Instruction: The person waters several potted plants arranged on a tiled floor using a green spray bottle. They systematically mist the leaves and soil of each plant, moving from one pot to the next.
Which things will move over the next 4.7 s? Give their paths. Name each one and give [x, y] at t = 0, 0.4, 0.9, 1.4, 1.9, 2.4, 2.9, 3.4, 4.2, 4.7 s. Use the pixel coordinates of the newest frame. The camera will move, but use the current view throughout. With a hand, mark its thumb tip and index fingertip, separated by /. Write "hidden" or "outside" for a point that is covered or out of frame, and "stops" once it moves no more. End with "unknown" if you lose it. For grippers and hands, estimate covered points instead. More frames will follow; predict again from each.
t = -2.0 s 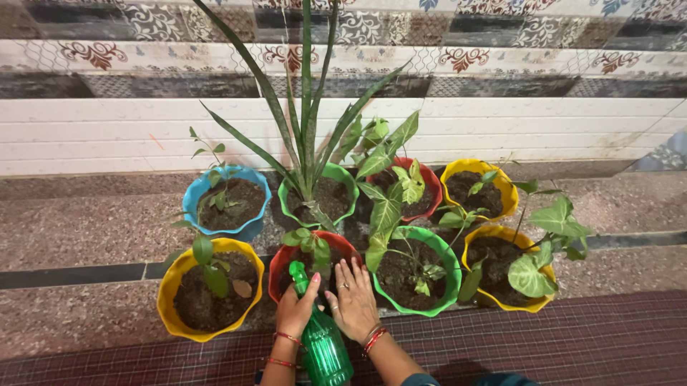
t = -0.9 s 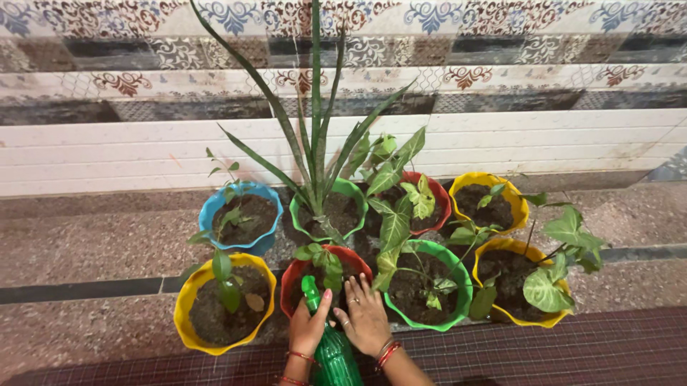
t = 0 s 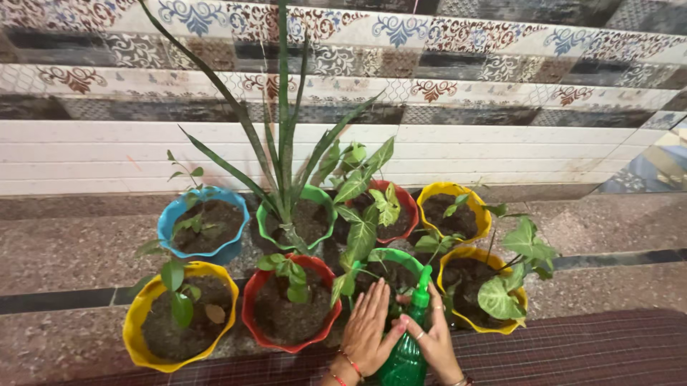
green spray bottle: [409, 343] [400, 351] [405, 352] [405, 351] [410, 321] [448, 164] [433, 192] [420, 245] [417, 279] [425, 299]
left hand: [403, 325]/[384, 284] [368, 353]/[370, 297] [377, 354]/[376, 297] [375, 359]/[378, 304] [371, 315]/[364, 281] [334, 125]/[287, 45] [324, 167]/[278, 98] [323, 203]/[278, 141] [317, 231]/[275, 176] [327, 250]/[277, 201]
right hand: [406, 319]/[425, 282] [393, 330]/[413, 292] [399, 329]/[418, 291] [401, 332]/[418, 296] [397, 320]/[415, 274] [435, 131]/[465, 84] [430, 150]/[436, 135] [418, 202]/[413, 194] [421, 232]/[408, 233] [436, 250]/[411, 252]

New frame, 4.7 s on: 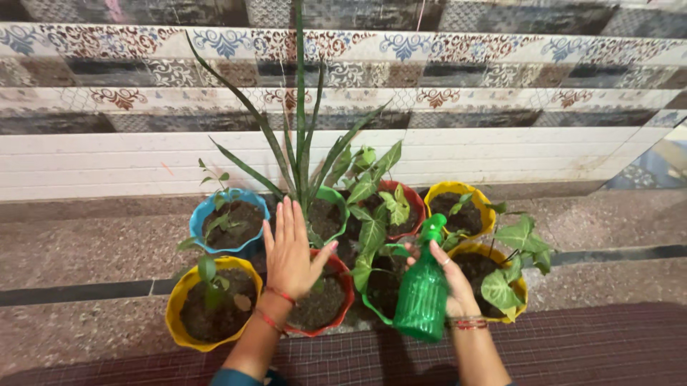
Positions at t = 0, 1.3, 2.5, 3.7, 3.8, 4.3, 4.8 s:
green spray bottle: [424, 287] [410, 309] [415, 231] [405, 233] [406, 256] [409, 370] [392, 345]
left hand: [335, 243]/[292, 202] [370, 309]/[345, 262] [367, 213]/[345, 167] [347, 206]/[312, 161] [355, 224]/[317, 182] [351, 358]/[335, 306] [354, 296]/[323, 267]
right hand: [434, 243]/[412, 246] [415, 265]/[400, 259] [412, 189]/[407, 199] [404, 189]/[394, 196] [406, 214]/[395, 215] [401, 336]/[389, 328] [383, 313]/[371, 305]

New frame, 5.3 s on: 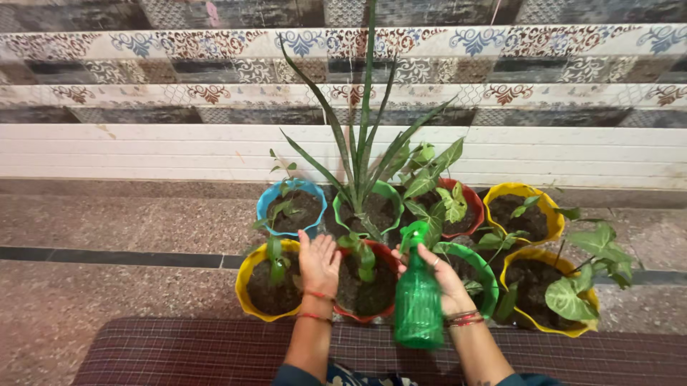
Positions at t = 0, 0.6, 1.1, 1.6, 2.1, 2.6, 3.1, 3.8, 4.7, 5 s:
green spray bottle: [418, 292] [429, 284] [397, 274] [384, 308] [388, 305] [373, 326] [393, 312] [394, 305] [400, 242] [400, 212]
left hand: [299, 234]/[324, 234] [304, 227]/[329, 228] [340, 237]/[346, 237] [391, 293]/[388, 287] [399, 293]/[390, 282] [382, 308]/[367, 291] [404, 296]/[382, 278] [404, 288]/[386, 279] [407, 228]/[396, 227] [414, 215]/[410, 207]
right hand: [421, 245]/[399, 248] [431, 237]/[408, 243] [397, 233]/[388, 245] [381, 264]/[377, 273] [393, 262]/[387, 270] [363, 279]/[357, 292] [390, 266]/[383, 277] [395, 260]/[387, 270] [393, 202]/[386, 214] [392, 177]/[384, 191]

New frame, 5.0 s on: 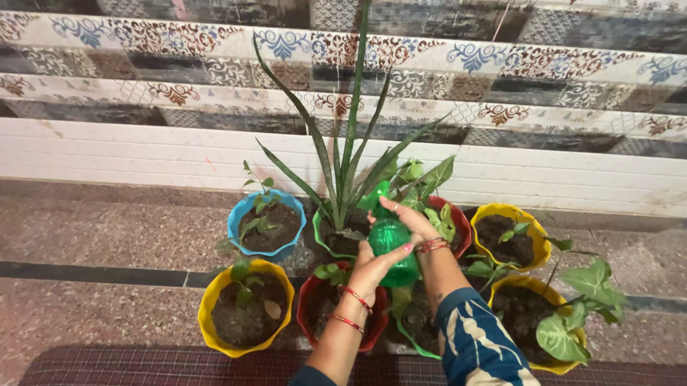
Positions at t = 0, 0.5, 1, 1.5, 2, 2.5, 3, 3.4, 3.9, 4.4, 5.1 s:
green spray bottle: [390, 238] [384, 236] [376, 245] [386, 246] [387, 245] [376, 250] [438, 266] [448, 349] [457, 348] [448, 342] [433, 356]
left hand: [407, 246]/[402, 235] [389, 237]/[383, 235] [393, 253]/[374, 249] [395, 253]/[381, 248] [395, 256]/[386, 257] [387, 261]/[380, 256] [447, 287]/[444, 277] [464, 369]/[444, 338] [467, 363]/[463, 349] [462, 359]/[443, 338] [449, 368]/[433, 350]
right hand: [382, 198]/[373, 211] [381, 198]/[376, 211] [363, 208]/[360, 221] [377, 205]/[372, 220] [378, 205]/[373, 219] [367, 208]/[362, 223] [442, 212]/[430, 221] [464, 301]/[450, 309] [474, 302]/[460, 310] [463, 293]/[449, 301] [446, 307]/[434, 314]

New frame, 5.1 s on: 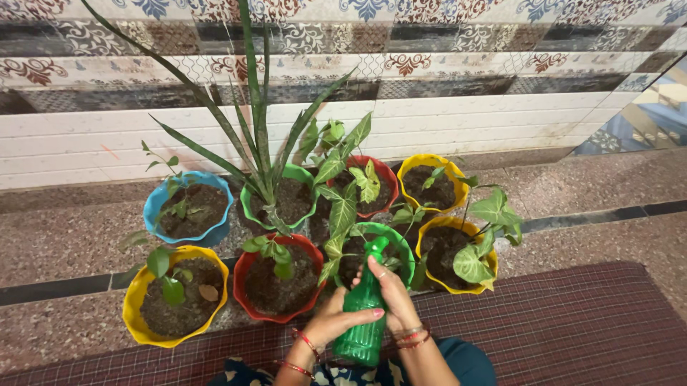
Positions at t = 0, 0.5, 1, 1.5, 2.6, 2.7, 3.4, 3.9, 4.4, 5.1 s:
green spray bottle: [365, 306] [378, 309] [390, 313] [406, 285] [446, 291] [445, 290] [439, 286] [445, 210] [432, 206] [442, 211]
left hand: [377, 312]/[365, 300] [391, 304]/[378, 302] [401, 306]/[389, 308] [416, 276]/[412, 274] [456, 313]/[451, 307] [455, 314]/[450, 306] [451, 314]/[436, 298] [470, 238]/[437, 215] [451, 229]/[426, 210] [459, 247]/[418, 214]
right hand: [373, 259]/[364, 268] [391, 261]/[383, 271] [403, 266]/[393, 274] [415, 240]/[405, 239] [454, 252]/[448, 260] [453, 252]/[447, 259] [447, 246]/[442, 255] [438, 174]/[436, 183] [429, 175]/[426, 187] [444, 176]/[439, 184]

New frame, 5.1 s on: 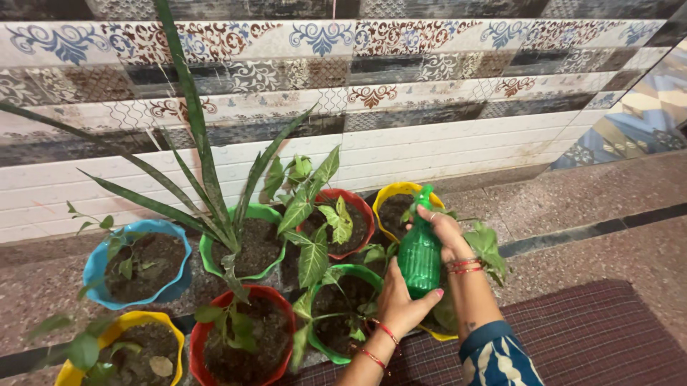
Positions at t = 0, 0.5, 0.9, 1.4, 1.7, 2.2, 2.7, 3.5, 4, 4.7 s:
green spray bottle: [420, 250] [420, 250] [370, 244] [345, 237] [351, 244] [348, 239] [351, 249] [329, 247] [261, 253] [244, 264]
left hand: [440, 293]/[394, 255] [438, 285]/[392, 251] [395, 272]/[349, 252] [366, 269]/[330, 250] [368, 274]/[330, 254] [364, 267]/[329, 250] [370, 279]/[342, 260] [349, 284]/[314, 259] [278, 277]/[256, 258] [264, 299]/[231, 269]
right hand: [419, 209]/[415, 217] [428, 209]/[419, 218] [364, 200]/[360, 212] [337, 196]/[331, 198] [351, 205]/[346, 211] [344, 197]/[340, 203] [341, 208]/[338, 208] [324, 202]/[320, 204] [247, 203]/[246, 214] [227, 217]/[226, 228]

